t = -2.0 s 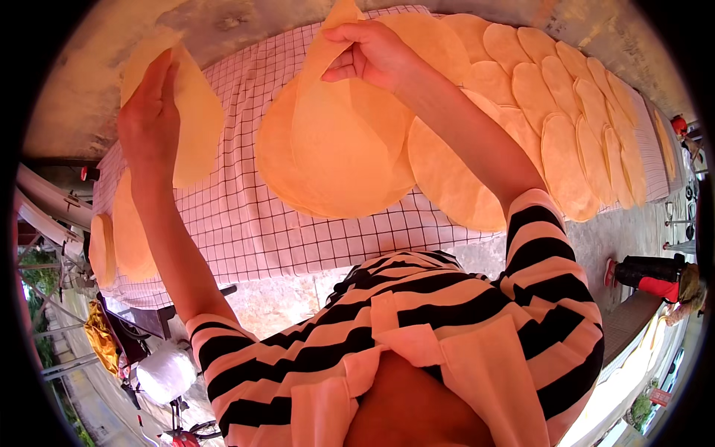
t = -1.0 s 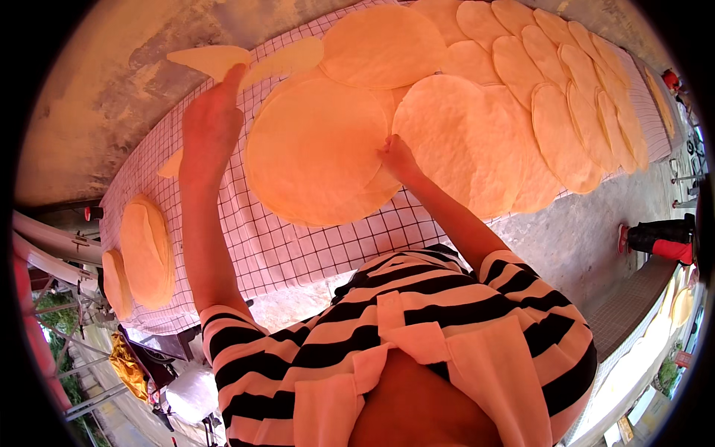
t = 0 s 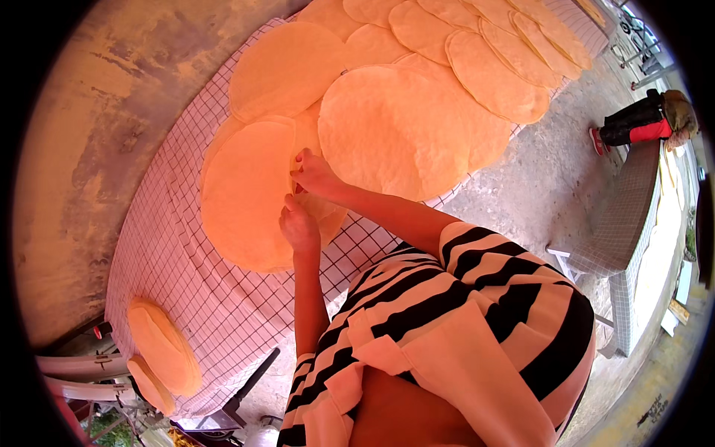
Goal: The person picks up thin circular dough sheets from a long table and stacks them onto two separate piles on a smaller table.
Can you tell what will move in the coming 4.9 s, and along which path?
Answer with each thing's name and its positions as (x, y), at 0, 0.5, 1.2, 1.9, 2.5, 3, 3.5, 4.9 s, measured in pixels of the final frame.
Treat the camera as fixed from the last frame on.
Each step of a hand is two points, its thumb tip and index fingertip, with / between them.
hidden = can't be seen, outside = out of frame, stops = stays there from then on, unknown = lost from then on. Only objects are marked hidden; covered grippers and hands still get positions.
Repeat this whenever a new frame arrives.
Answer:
thin round dough sheets: (252, 196) (222, 171) (324, 198) (334, 176) (367, 163) (578, 149) (654, 143) (566, 6)
small stack of round dough sheets: (385, 132) (385, 132) (409, 136) (405, 130) (440, 107) (650, 195) (643, 225) (638, 97)
left hand: (299, 207)/(291, 197) (231, 201)/(233, 187) (303, 233)/(300, 227) (318, 218)/(312, 217) (354, 191)/(338, 167) (561, 108)/(553, 79) (629, 116)/(627, 99) (564, 24)/(563, 20)
right hand: (293, 174)/(299, 162) (479, 149)/(487, 152) (450, 140)/(452, 136) (446, 136)/(458, 141) (472, 90)/(478, 79) (642, 193)/(647, 178) (641, 223)/(644, 212) (645, 108)/(646, 102)

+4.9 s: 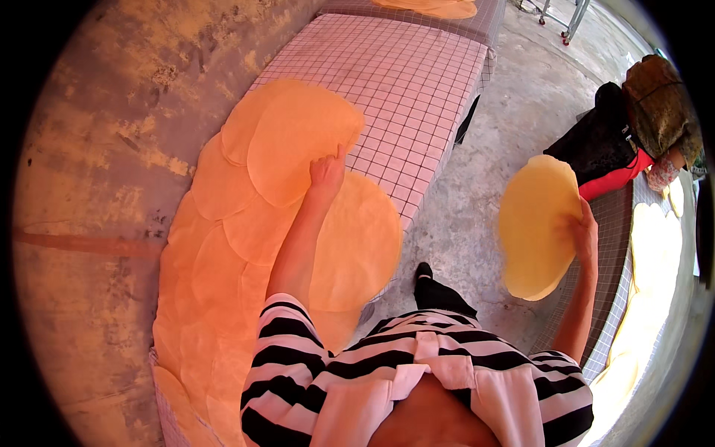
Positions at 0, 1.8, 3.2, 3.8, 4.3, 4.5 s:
thin round dough sheets: (299, 143) (282, 157) hidden hidden hidden hidden
small stack of round dough sheets: (540, 227) (377, 176) hidden hidden hidden hidden
left hand: (335, 162)/(334, 148) (358, 313)/(355, 306) outside outside outside outside
right hand: (570, 217)/(573, 195) (458, 171)/(462, 175) outside/(342, 443) outside outside outside

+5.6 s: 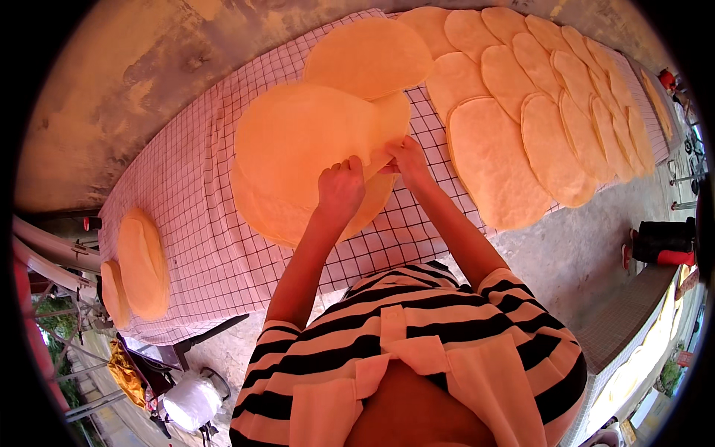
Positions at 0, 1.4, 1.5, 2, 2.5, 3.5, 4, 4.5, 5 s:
small stack of round dough sheets: (368, 56) (368, 56) (368, 56) (368, 56) (368, 56) (368, 56) (378, 55) outside (325, 37)
thin round dough sheets: (304, 140) (259, 121) (250, 123) (312, 160) (325, 189) (455, 156) (531, 140) (537, 129) (487, 84)
left hand: (354, 172)/(352, 167) (156, 102)/(162, 96) (136, 99)/(142, 93) (303, 175)/(308, 166) (375, 252)/(372, 230) (375, 124)/(371, 107) (370, 102)/(370, 93) (346, 31)/(356, 21) (324, 140)/(324, 125)
right hand: (388, 145)/(383, 141) (338, 159)/(335, 156) (360, 160)/(362, 164) (402, 174)/(400, 176) (377, 180)/(388, 165) (500, 194)/(509, 188) (589, 148)/(595, 137) (598, 136)/(600, 124) (507, 33)/(505, 19)

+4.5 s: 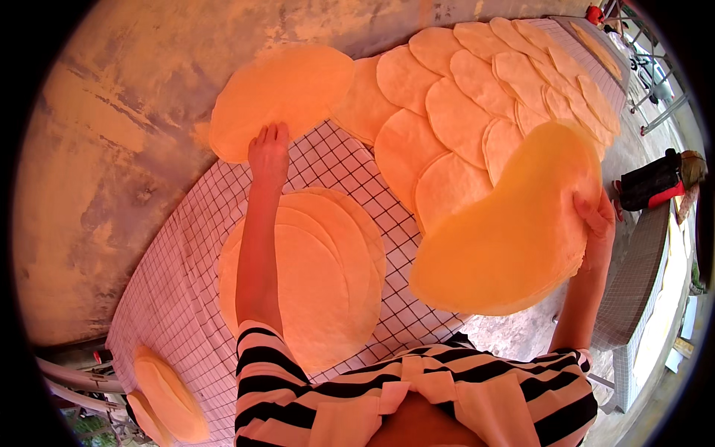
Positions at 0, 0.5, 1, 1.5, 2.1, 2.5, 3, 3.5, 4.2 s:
small stack of round dough sheets: (281, 101) (255, 169) (255, 169) (255, 169) (255, 169) (255, 169) (255, 169) (255, 169) hidden
thin round dough sheets: (514, 229) (447, 193) (337, 164) (329, 175) stops
large stack of round dough sheets: (304, 274) (304, 274) (304, 274) (303, 285) (267, 361) (277, 375) stops
thin round dough sheets: hidden hidden hidden hidden hidden (262, 368) (260, 366) (176, 371) (261, 363)
left hand: (275, 141)/(281, 124) (295, 259)/(291, 244) (273, 330)/(260, 323) (249, 329)/(248, 331) (213, 396)/(208, 389) (315, 365)/(295, 364) (304, 381)/(302, 381) (205, 412)/(202, 413) (311, 353)/(299, 349)
right hand: (580, 195)/(578, 171) (464, 129)/(455, 97) (410, 171)/(411, 168) (385, 267)/(385, 266) (350, 350)/(345, 340) (332, 333)/(329, 322) (332, 333)/(328, 321) (336, 329)/(331, 316) (332, 343)/(324, 330)

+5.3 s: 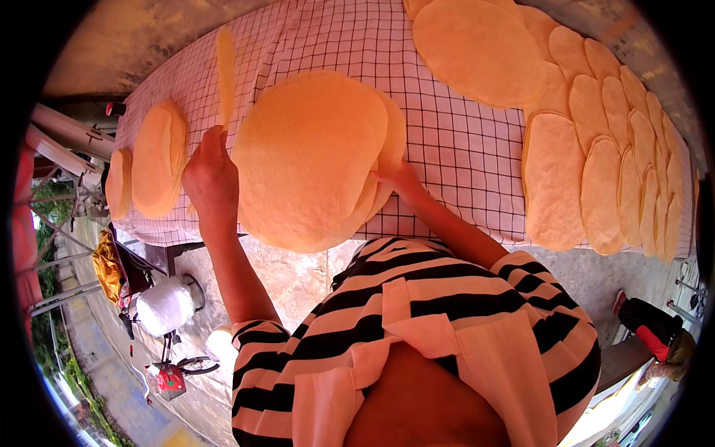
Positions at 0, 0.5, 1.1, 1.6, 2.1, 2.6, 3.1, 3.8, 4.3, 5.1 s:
thin round dough sheets: (226, 84) (307, 149) (200, 107) (341, 167) (441, 106) (482, 147) stops
thin round dough sheets: hidden hidden hidden hidden hidden (308, 172) (314, 170) (316, 170) (297, 133) (313, 154)
left hand: (224, 135)/(222, 127) (362, 181)/(356, 172) (145, 116)/(142, 107) (378, 221)/(383, 208) (377, 216)/(377, 198) (259, 176)/(245, 173) (264, 163)/(254, 167) (243, 164)/(236, 158) (261, 178)/(260, 175) (250, 156)/(257, 149)
right hand: (373, 174)/(374, 160) (370, 173)/(371, 160) (370, 175)/(371, 165) (396, 148)/(402, 146) (523, 146)/(523, 138) (529, 213)/(522, 220) (461, 227)/(454, 232) (381, 246)/(380, 247) (308, 191)/(313, 191) (309, 161)/(308, 153)

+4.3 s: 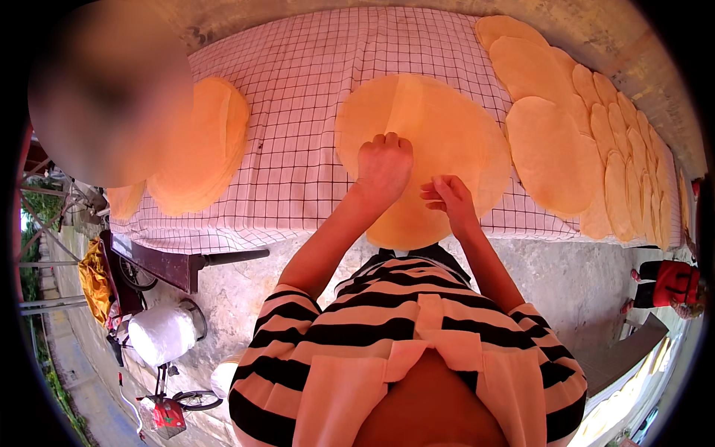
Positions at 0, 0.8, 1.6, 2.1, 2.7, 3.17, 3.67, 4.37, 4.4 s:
large stack of round dough sheets: (430, 151) (430, 151) (430, 151) (430, 151) (430, 151) (423, 147) (431, 126) (423, 123) (423, 125)
thin round dough sheets: (404, 129) (410, 153) (476, 136) (556, 168) (479, 38) (480, 47) stops
left hand: (391, 160)/(393, 156) (360, 140)/(363, 136) (483, 186)/(503, 154) (466, 205)/(471, 173) (360, 174)/(352, 166) (338, 150)/(328, 151) (332, 109)/(325, 99) (361, 132)/(366, 119) (363, 130)/(368, 117)
right hand: (440, 178)/(435, 182) (463, 145)/(453, 140) (523, 130)/(520, 140) (604, 100)/(602, 95) (460, 52)/(458, 52) (480, 147)/(486, 149) (457, 121)/(462, 123) (471, 155)/(486, 159) (465, 162)/(478, 168)

